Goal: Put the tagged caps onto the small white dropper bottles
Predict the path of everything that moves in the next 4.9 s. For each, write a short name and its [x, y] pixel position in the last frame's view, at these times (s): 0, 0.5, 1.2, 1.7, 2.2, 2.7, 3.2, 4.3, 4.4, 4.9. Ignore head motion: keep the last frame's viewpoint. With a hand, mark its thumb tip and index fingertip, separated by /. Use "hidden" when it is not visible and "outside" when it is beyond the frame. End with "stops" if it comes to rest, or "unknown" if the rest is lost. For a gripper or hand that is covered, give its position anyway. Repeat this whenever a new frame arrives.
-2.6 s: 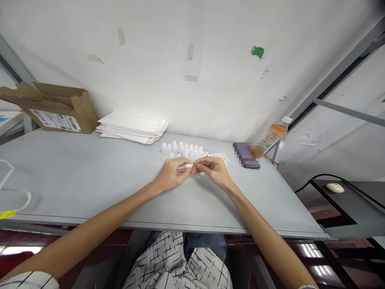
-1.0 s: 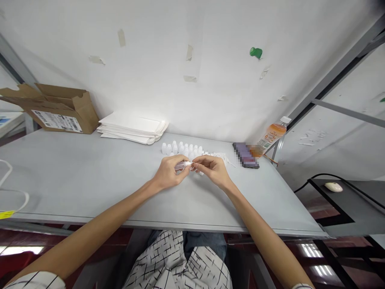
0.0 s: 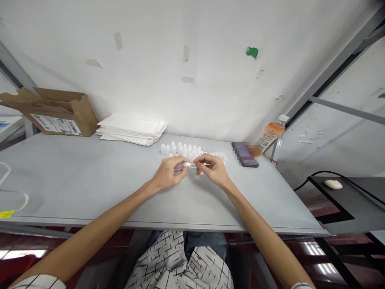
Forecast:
small white dropper bottle with tagged cap: [182, 166] [182, 168] [184, 162] [175, 148] [137, 133] [131, 141] stops
left hand: [188, 166]/[190, 166] [187, 168]/[190, 169] [187, 164]/[191, 162] [180, 150]/[183, 146] [146, 134]/[138, 130] [136, 143]/[132, 139] [135, 146]/[131, 138] [174, 161]/[171, 154] [173, 161]/[170, 155] [169, 161]/[166, 157]
right hand: [196, 164]/[194, 165] [191, 166]/[192, 168] [193, 163]/[192, 159] [209, 150]/[205, 152] [208, 151]/[206, 157] [208, 154]/[206, 159] [206, 155]/[205, 161] [207, 154]/[206, 160] [207, 154]/[206, 160] [216, 154]/[215, 157]

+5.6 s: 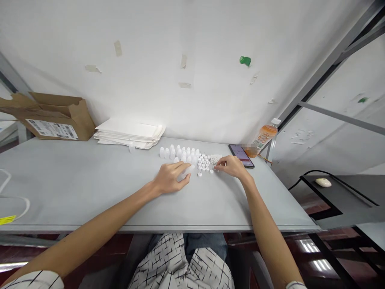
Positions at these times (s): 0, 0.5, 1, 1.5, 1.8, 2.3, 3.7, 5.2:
small white dropper bottle: [186, 169] [184, 166] [185, 165] [186, 166] [185, 165] [184, 160] [184, 160] [180, 159]
thin white string tag: [217, 166] [220, 152] [225, 143] [217, 146] [211, 147] [197, 151] [190, 155] [187, 156]
left hand: [188, 172]/[192, 166] [186, 168]/[189, 163] [186, 168]/[189, 163] [187, 168]/[189, 163] [186, 168]/[189, 164] [187, 163]/[188, 158] [188, 162]/[188, 157] [186, 154]/[181, 165]
right hand: [216, 167]/[217, 169] [216, 151]/[216, 154] [229, 142]/[230, 144] [218, 143]/[219, 144] [210, 142]/[213, 146] [198, 146]/[200, 150] [191, 157]/[188, 155] [189, 158]/[187, 156]

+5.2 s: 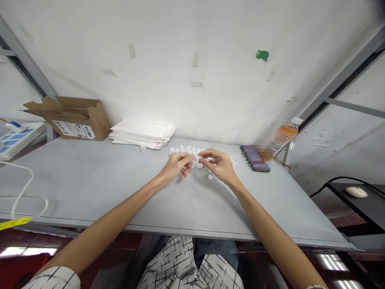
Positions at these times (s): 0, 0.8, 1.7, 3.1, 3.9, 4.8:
small white dropper bottle: [191, 160] [193, 162] [191, 159] [194, 164] [192, 161] [197, 167]
small white bottle cap: hidden hidden hidden hidden [211, 169] [204, 162]
left hand: [197, 155]/[191, 166] [199, 162]/[201, 161] [195, 158]/[197, 150] [197, 168]/[197, 162] [198, 165]/[196, 157] [199, 171]/[196, 166]
right hand: [199, 159]/[198, 157] [198, 160]/[202, 161] [200, 158]/[200, 153] [200, 161]/[199, 160] [213, 175]/[212, 174] [205, 165]/[204, 166]

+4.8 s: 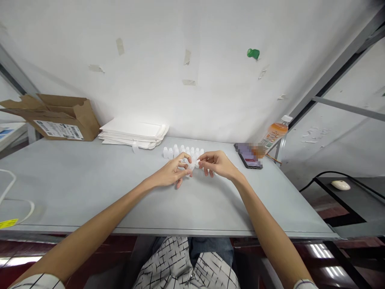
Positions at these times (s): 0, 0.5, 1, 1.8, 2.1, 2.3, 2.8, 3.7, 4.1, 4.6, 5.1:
right hand: [199, 164]/[198, 165] [198, 163]/[199, 163] [196, 165]/[196, 167] [198, 164]/[202, 168] [195, 161]/[206, 169] [194, 158]/[206, 170] [194, 161]/[195, 161] [194, 160]/[200, 169] [194, 165]/[195, 164] [195, 163]/[196, 168] [195, 167]/[194, 165]

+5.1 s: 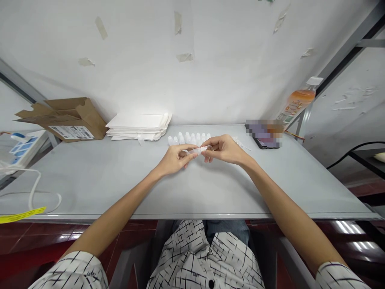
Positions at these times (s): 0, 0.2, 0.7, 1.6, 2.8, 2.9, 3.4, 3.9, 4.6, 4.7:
thin white string tag: [205, 149] [205, 148] [200, 152] [201, 154] [200, 153] stops
left hand: [199, 155]/[198, 150] [198, 154]/[198, 149] [199, 155]/[199, 151] [197, 154]/[201, 151] [196, 148]/[197, 158] [196, 149]/[197, 158] [195, 147]/[199, 154] stops
right hand: [201, 154]/[200, 151] [201, 153]/[201, 148] [199, 148]/[206, 156] [199, 149]/[210, 158] [198, 149]/[205, 156] [198, 148]/[208, 157] [198, 149]/[202, 153] stops

